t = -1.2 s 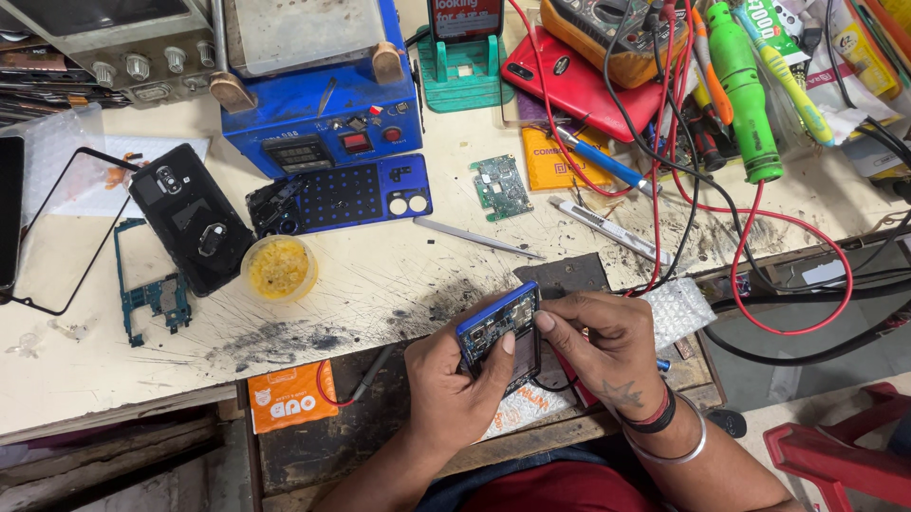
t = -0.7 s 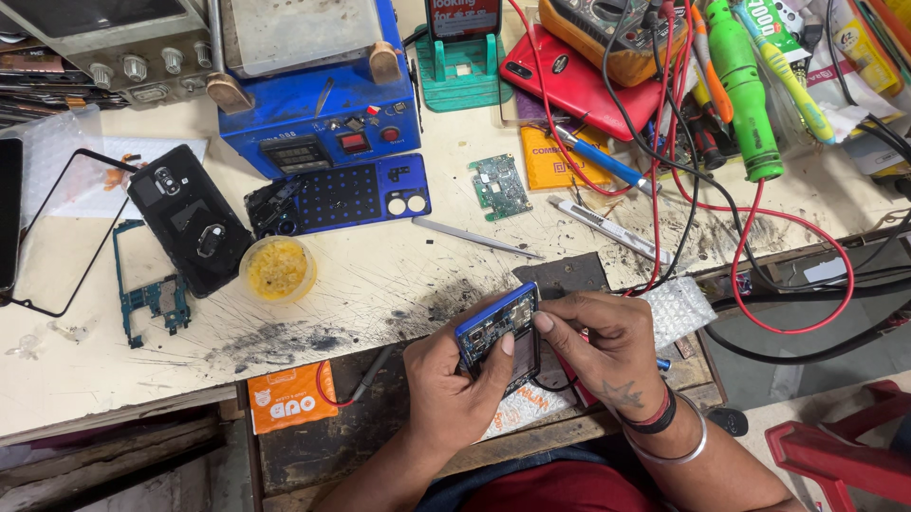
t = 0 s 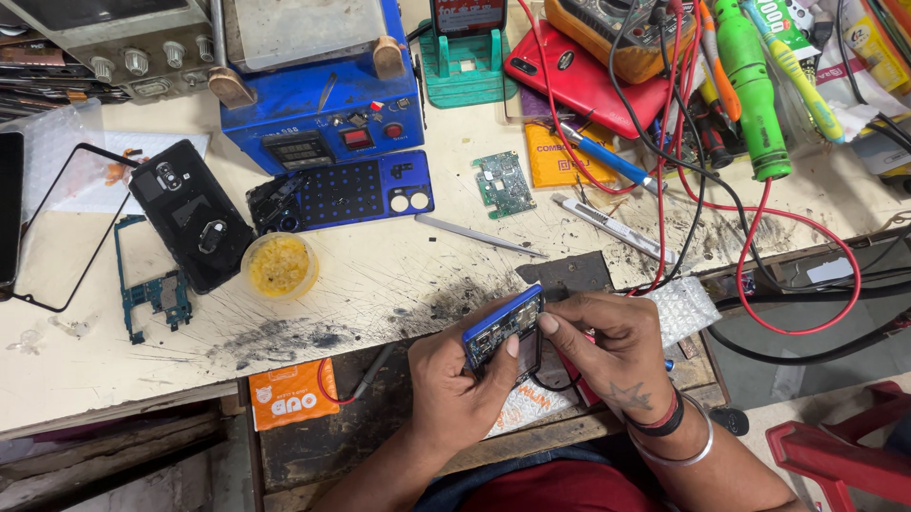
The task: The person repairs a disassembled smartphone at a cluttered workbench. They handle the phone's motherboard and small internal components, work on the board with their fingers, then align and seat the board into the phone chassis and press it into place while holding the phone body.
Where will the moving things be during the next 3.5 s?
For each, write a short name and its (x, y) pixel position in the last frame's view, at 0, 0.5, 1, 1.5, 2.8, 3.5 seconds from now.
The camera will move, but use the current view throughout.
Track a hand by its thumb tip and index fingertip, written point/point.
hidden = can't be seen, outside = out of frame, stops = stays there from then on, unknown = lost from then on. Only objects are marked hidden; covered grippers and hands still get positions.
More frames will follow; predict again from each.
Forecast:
left hand: (515, 337)/(511, 299) (519, 340)/(515, 301) (514, 337)/(511, 299) (516, 337)/(513, 296) (515, 331)/(499, 279) (510, 330)/(502, 294)
right hand: (545, 322)/(545, 314) (548, 325)/(548, 319) (546, 320)/(546, 314) (548, 319)/(548, 315) (530, 343)/(529, 306) (530, 343)/(530, 308)

